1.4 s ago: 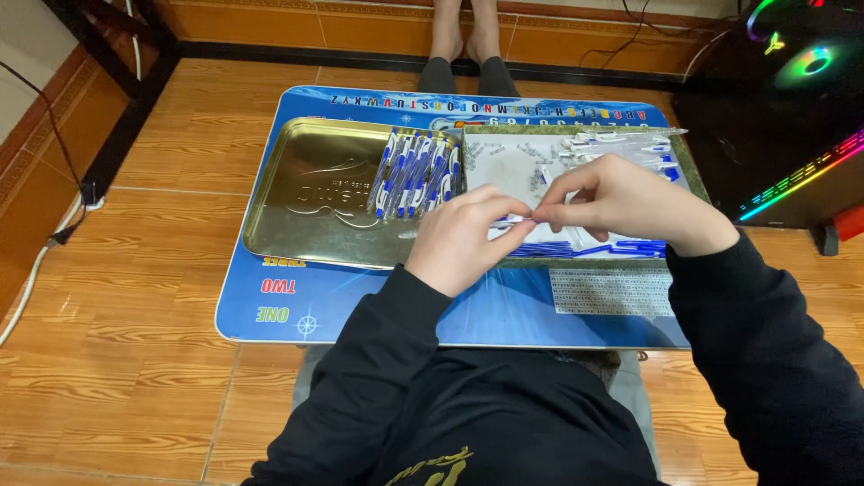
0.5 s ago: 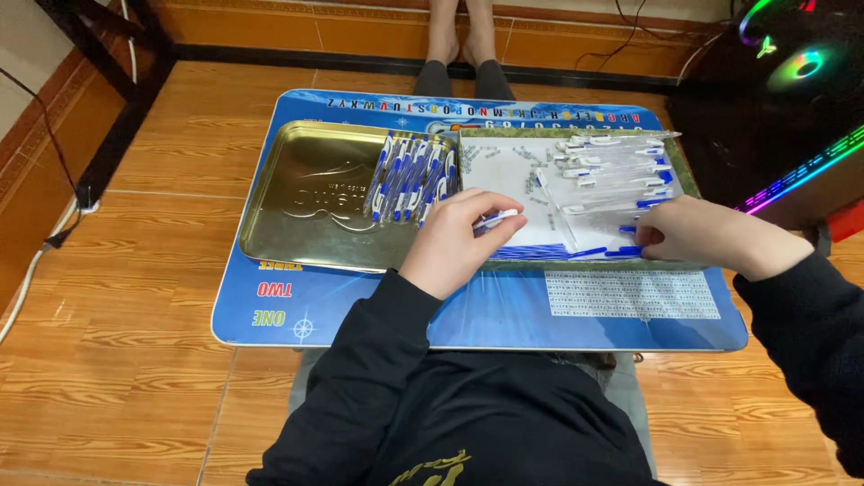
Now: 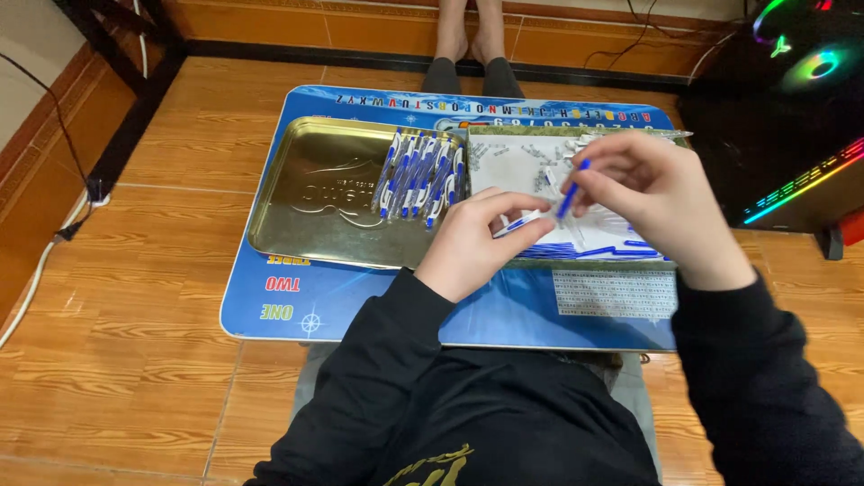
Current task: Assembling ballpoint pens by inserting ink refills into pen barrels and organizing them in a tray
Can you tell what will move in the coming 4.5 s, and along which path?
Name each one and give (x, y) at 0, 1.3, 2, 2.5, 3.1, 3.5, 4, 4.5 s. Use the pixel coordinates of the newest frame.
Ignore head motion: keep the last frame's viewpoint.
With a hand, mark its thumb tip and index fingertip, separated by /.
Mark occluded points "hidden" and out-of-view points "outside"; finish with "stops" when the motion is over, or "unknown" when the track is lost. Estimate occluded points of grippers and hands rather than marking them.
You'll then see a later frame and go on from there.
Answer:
clear pen barrel with white clip: (502, 231) (484, 224) (480, 224) (471, 239) (461, 254) (445, 202) (316, 169) (359, 185)
blue pen plunger: (571, 190) (564, 176) (558, 183) (544, 189) (482, 158) (451, 142) (328, 135) (368, 151)
left hand: (544, 223)/(545, 213) (537, 208)/(544, 200) (528, 204)/(536, 194) (526, 206)/(538, 204) (483, 168)/(503, 163) (449, 158)/(456, 146) (331, 161)/(333, 153) (366, 177)/(365, 169)
right hand: (577, 181)/(577, 168) (572, 168)/(580, 158) (564, 183)/(573, 176) (553, 186)/(543, 172) (550, 207)/(541, 178) (551, 208)/(536, 201) (552, 209)/(536, 207) (550, 212)/(534, 209)

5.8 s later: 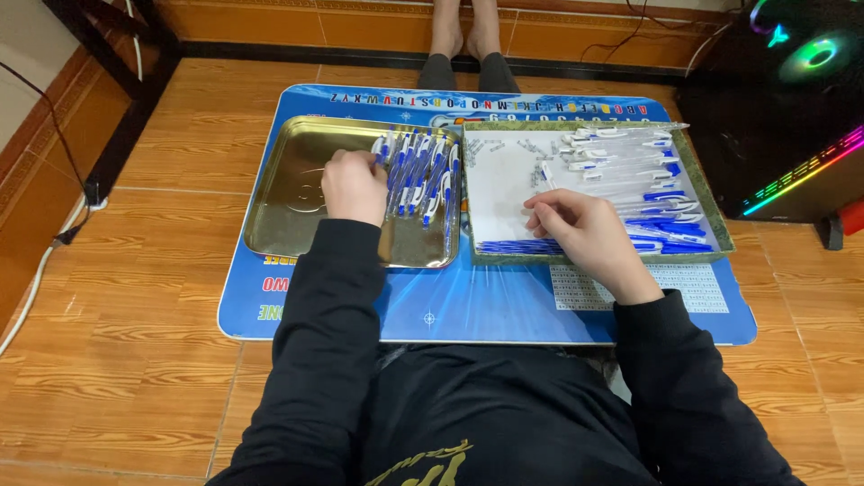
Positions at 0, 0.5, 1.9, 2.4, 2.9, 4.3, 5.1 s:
clear pen barrel with white clip: hidden (614, 201) (614, 195) (563, 180) (444, 141) (455, 154) (454, 155)
left hand: (374, 170)/(373, 163) (370, 161)/(374, 155) (391, 173)/(401, 164) (487, 180)/(498, 164) (439, 164)/(441, 142) (442, 172)/(451, 156) (440, 174)/(452, 157)
right hand: (540, 211)/(527, 207) (566, 202)/(561, 187) (612, 203)/(622, 207) (561, 176)/(561, 159) (475, 225)/(468, 202) (470, 203)/(468, 184) (476, 179)/(475, 174)

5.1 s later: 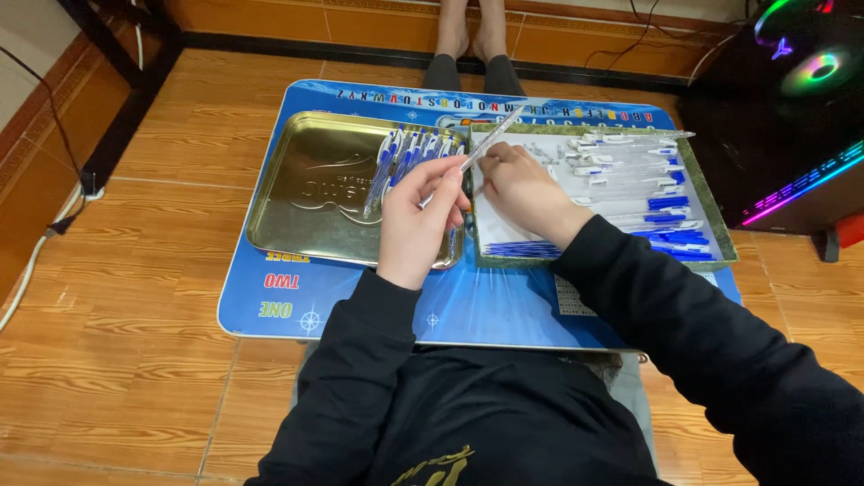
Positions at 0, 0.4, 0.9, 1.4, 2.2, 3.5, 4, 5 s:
clear pen barrel with white clip: (473, 157) (473, 160) (474, 162) (473, 161) (476, 171) (470, 194) (465, 202) (456, 208)
blue ink refill: hidden hidden hidden hidden hidden hidden (530, 250) (530, 224)
left hand: (455, 175)/(467, 158) (456, 176)/(467, 160) (457, 179)/(468, 163) (456, 178)/(467, 164) (464, 184)/(469, 168) (493, 185)/(506, 172) (493, 189)/(511, 179) (481, 191)/(493, 180)
right hand: (485, 181)/(484, 175) (490, 180)/(488, 172) (490, 177)/(490, 176) (484, 172)/(488, 172) (492, 177)/(490, 176) (502, 173)/(495, 162) (513, 232)/(515, 223) (517, 233)/(515, 228)

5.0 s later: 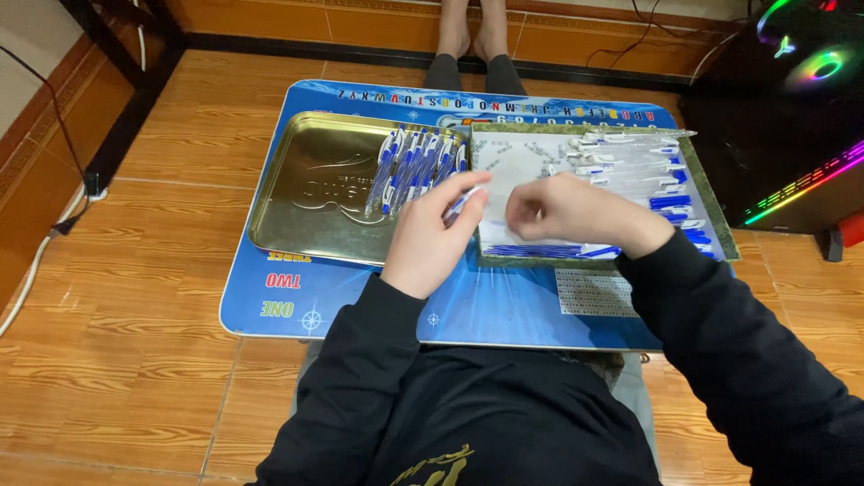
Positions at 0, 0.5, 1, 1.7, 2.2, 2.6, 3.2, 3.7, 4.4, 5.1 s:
clear pen barrel with white clip: (455, 208) (468, 222) (477, 236) (476, 232) (479, 236) (479, 236) (480, 237) (480, 237) (479, 237) (474, 234)
blue ink refill: (529, 224) (521, 209) (507, 229) (487, 228) (490, 232) (490, 232) (491, 233) (491, 231) hidden hidden
blue pen plunger: hidden hidden hidden hidden hidden hidden hidden (590, 206) (553, 200) (543, 206)
left hand: (480, 191)/(492, 180) (504, 212)/(510, 206) (520, 233)/(522, 227) (518, 224)/(521, 222) (520, 226)/(523, 226) (521, 228)/(524, 229) (520, 229)/(524, 230) (523, 228)/(529, 225) (528, 223)/(536, 217) (526, 223)/(532, 214)
right hand: (516, 233)/(515, 228) (541, 210)/(527, 220) (538, 229)/(532, 235) (596, 209)/(590, 210) (638, 253)/(641, 251) (632, 257)/(642, 262) (641, 250)/(651, 251) (593, 211)/(587, 184) (561, 206)/(577, 189) (557, 204)/(561, 193)

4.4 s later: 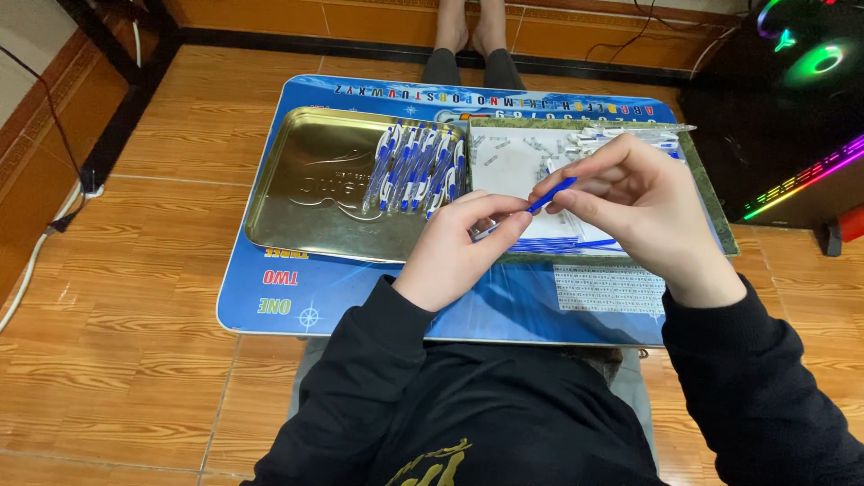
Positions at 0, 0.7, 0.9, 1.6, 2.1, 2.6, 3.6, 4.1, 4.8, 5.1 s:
clear pen barrel with white clip: (477, 234) (471, 230) (471, 229) (441, 191) (303, 149) (282, 128) (354, 158) stops
blue pen plunger: (551, 196) (541, 202) (528, 206) (380, 132) (275, 80) (250, 146) hidden hidden hidden hidden
left hand: (526, 219)/(533, 214) (523, 219)/(530, 210) (524, 219)/(532, 211) (435, 157)/(450, 142) (281, 89)/(304, 82) (270, 129)/(269, 128) (360, 174)/(358, 166) (363, 168)/(366, 169) stops
right hand: (558, 202)/(575, 185) (555, 200)/(559, 189) (539, 209)/(529, 198) (562, 199)/(543, 193) (561, 196)/(543, 201) (558, 201)/(540, 204) (554, 205)/(538, 208) stops

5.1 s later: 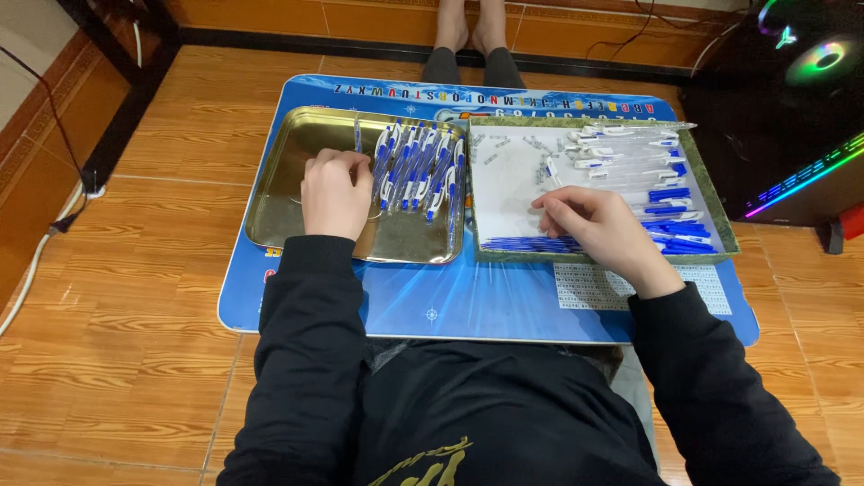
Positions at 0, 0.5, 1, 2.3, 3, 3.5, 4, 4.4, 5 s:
right hand: (549, 204)/(534, 210) (549, 204)/(534, 211) (546, 204)/(533, 212) (534, 232)/(526, 223) (545, 252)/(542, 246) (600, 237)/(595, 232) (601, 242)/(595, 241) stops

